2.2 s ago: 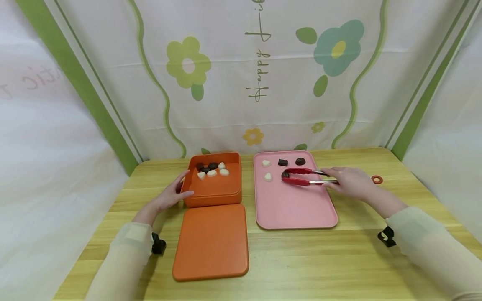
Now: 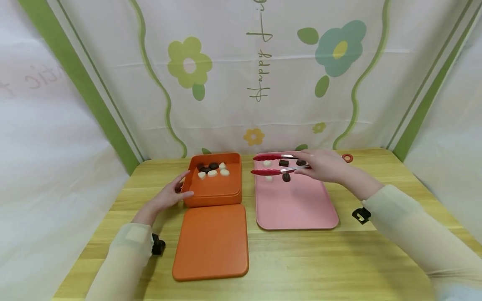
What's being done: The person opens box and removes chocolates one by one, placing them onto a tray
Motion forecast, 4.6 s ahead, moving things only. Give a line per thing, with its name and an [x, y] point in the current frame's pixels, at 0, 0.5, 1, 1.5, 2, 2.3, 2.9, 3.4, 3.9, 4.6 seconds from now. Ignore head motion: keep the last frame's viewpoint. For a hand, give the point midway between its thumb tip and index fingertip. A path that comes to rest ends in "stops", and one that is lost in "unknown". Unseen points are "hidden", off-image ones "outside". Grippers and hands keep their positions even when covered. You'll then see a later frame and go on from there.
red-tipped metal tongs: [296, 163] [276, 158] [261, 160] [253, 161] [249, 163] [248, 163] [247, 165] [245, 167] [252, 166] [267, 161]
right hand: [292, 164] [275, 161] [259, 162] [250, 164] [247, 168] [245, 167] [246, 170] [244, 173] [248, 170] [263, 164]

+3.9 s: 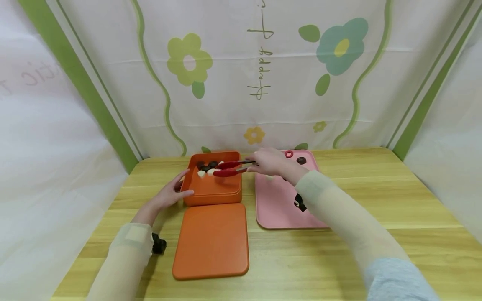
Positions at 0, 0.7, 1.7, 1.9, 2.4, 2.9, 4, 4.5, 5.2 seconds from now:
red-tipped metal tongs: [252, 165] [268, 160] [303, 165] [311, 169] [329, 172] [347, 174] [346, 176] [346, 176] [336, 168]
white oval chocolate: [217, 171] [227, 163] [257, 164] [264, 166] [283, 167] [300, 168] [303, 173] stops
right hand: [248, 169] [264, 163] [299, 168] [308, 170] [328, 174] [345, 176] [344, 179] [345, 179] [333, 170]

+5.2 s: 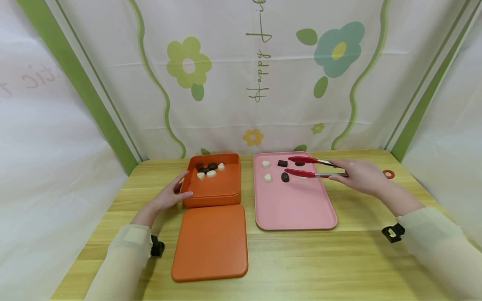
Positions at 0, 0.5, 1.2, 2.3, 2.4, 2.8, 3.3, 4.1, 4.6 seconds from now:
red-tipped metal tongs: [334, 170] [314, 164] [281, 160] [245, 162] [244, 162] [241, 165] [240, 166] [238, 170] [241, 170]
right hand: [331, 172] [311, 165] [279, 163] [239, 164] [238, 165] [237, 169] [235, 170] stops

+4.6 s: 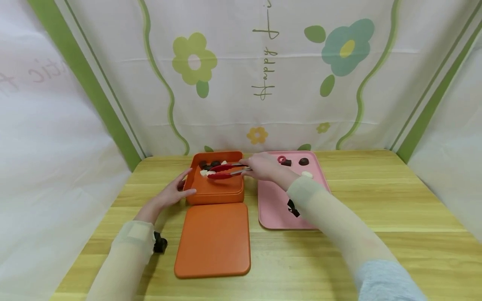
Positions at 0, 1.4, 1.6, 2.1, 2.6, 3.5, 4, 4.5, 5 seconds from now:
red-tipped metal tongs: [245, 168] [280, 168] [287, 170] [308, 179] [320, 188] [319, 193] [320, 192] [319, 189] [316, 181]
white oval chocolate: [211, 173] [235, 166] [241, 167] [261, 177] [274, 186] [274, 193] stops
right hand: [240, 172] [276, 169] [285, 172] [306, 182] [317, 191] [315, 196] [315, 195] [315, 191] [313, 185]

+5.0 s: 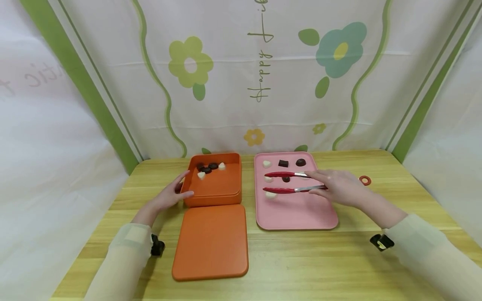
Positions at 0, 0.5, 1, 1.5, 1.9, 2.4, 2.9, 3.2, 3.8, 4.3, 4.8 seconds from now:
red-tipped metal tongs: [312, 181] [299, 170] [283, 163] [263, 162] [245, 166] [233, 169] [231, 169] [231, 172] [231, 172] [239, 168] [251, 166]
white heart-shaped chocolate: [201, 175] [201, 175] [201, 175] [201, 175] [201, 175] [201, 175] [201, 175] [199, 179] [197, 178] [204, 174] [211, 172]
right hand: [309, 185] [297, 173] [277, 166] [257, 166] [240, 168] [227, 171] [225, 172] [224, 175] [224, 174] [235, 170] [246, 169]

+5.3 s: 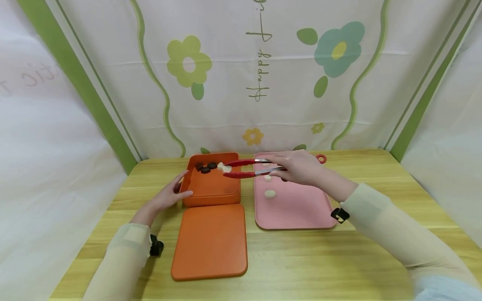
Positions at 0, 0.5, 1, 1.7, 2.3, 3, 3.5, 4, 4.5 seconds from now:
red-tipped metal tongs: [270, 166] [294, 169] [313, 176] [333, 189] [336, 194] [336, 193] [327, 184] [302, 171] [284, 163]
white heart-shaped chocolate: [227, 169] [247, 170] [265, 174] [285, 185] [287, 190] stops
right hand: [264, 168] [291, 172] [310, 179] [330, 193] [332, 198] [332, 197] [323, 188] [301, 175] [280, 165]

